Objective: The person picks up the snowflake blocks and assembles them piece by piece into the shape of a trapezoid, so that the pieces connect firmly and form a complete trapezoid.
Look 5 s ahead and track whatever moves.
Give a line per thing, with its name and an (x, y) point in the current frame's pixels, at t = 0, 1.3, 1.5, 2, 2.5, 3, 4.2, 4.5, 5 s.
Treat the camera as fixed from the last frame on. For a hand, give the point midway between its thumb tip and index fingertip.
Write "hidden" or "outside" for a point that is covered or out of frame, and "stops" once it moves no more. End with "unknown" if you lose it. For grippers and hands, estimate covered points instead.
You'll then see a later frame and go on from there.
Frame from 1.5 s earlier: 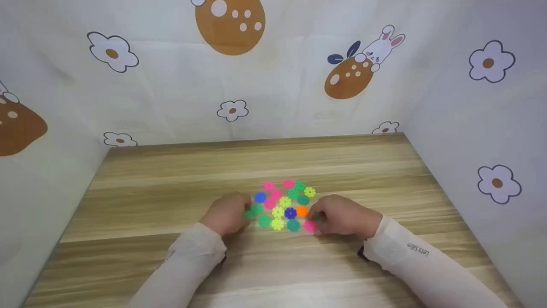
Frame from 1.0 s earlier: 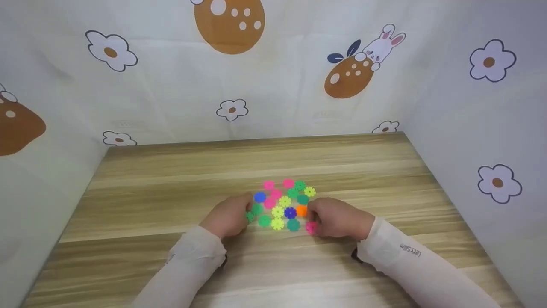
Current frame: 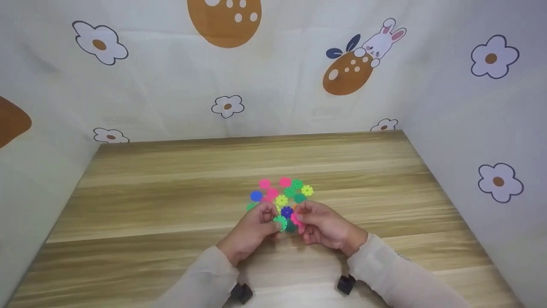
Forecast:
green snowflake block: hidden hidden hidden hidden hidden hidden (312, 216) (313, 218) (299, 213)
right hand: (292, 220) (288, 223) (287, 224) (287, 224) (286, 223) (294, 210) (311, 220) (311, 222) (297, 213)

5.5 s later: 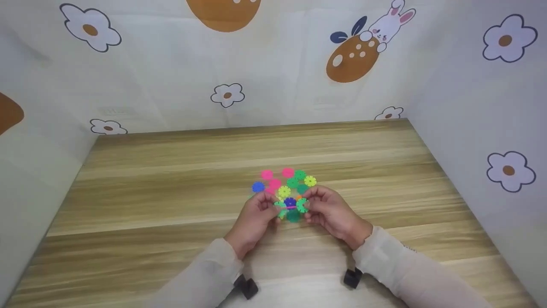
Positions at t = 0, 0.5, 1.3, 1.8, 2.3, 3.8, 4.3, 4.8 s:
green snowflake block: (279, 207) (280, 209) (281, 210) (272, 207) (267, 206) stops
green snowflake block: (302, 205) (300, 207) (298, 209) (293, 208) (288, 207) stops
teal snowflake block: (293, 216) (293, 216) (293, 216) (293, 216) (293, 216) (302, 206) (300, 205) (297, 209)
right hand: (300, 204) (299, 207) (298, 210) (292, 209) (292, 220) (298, 206) (299, 204) (297, 211)

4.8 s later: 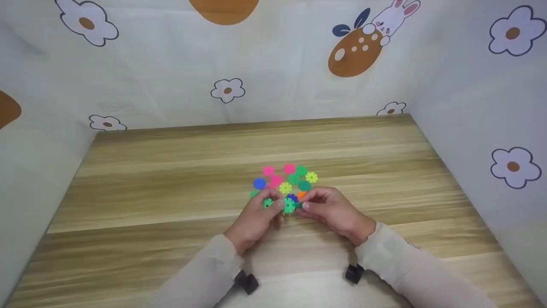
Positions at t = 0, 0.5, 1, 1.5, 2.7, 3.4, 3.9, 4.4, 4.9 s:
teal snowflake block: (298, 205) (298, 204) (298, 204) (297, 200) (295, 197) (294, 197) (294, 198) (295, 196) (289, 198)
right hand: (298, 208) (298, 208) (296, 206) (305, 194) (304, 195) (303, 195) (302, 196) (301, 193) (296, 192)

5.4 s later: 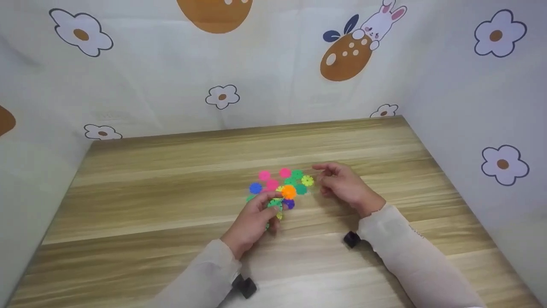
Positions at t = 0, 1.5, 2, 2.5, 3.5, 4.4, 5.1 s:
green snowflake block: (274, 204) (275, 206) (274, 206) (274, 206) hidden hidden (274, 216)
yellow snowflake block: (308, 181) (305, 191) (298, 188) (297, 190) (296, 195) stops
right hand: (312, 177) (301, 192) (297, 189) (295, 193) (294, 197) (293, 199) (297, 192)

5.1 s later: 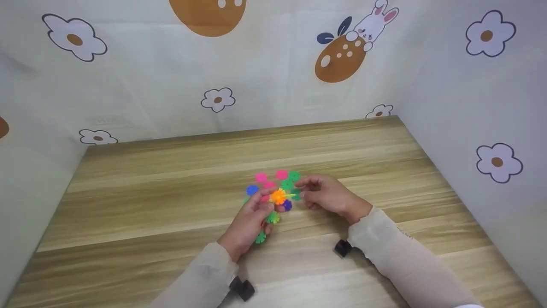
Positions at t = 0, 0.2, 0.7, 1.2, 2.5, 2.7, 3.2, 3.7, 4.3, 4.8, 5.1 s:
teal snowflake block: (297, 196) (297, 196) (300, 201) (302, 206) (296, 195) (296, 194) (295, 192) (296, 194) (296, 194) (294, 193) (292, 191)
green snowflake block: (294, 176) (294, 176) (294, 176) (294, 176) (294, 176) (294, 176) (294, 176) (298, 187) (304, 201) (303, 198) (305, 189)
right hand: (294, 193) (294, 197) (295, 204) (300, 210) (294, 194) (293, 194) (295, 186) (300, 186) (300, 205) (301, 199) (302, 189)

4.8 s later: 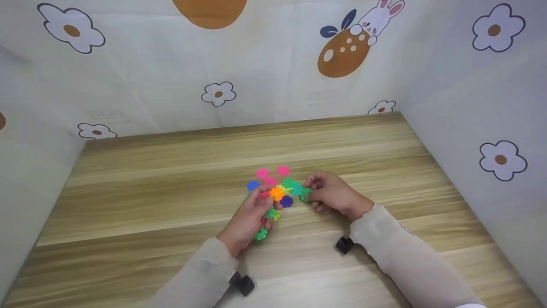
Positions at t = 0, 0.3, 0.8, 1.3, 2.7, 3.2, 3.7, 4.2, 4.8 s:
green snowflake block: (304, 194) (306, 185) (304, 184) (305, 185) (296, 181) (298, 182) stops
dark blue snowflake block: (286, 201) (286, 201) (286, 201) (286, 201) (286, 201) (297, 204) (303, 203) (308, 179) (308, 182)
right hand: (302, 195) (304, 186) (304, 185) (304, 188) (293, 205) (292, 209) (302, 204) (306, 180) (306, 183)

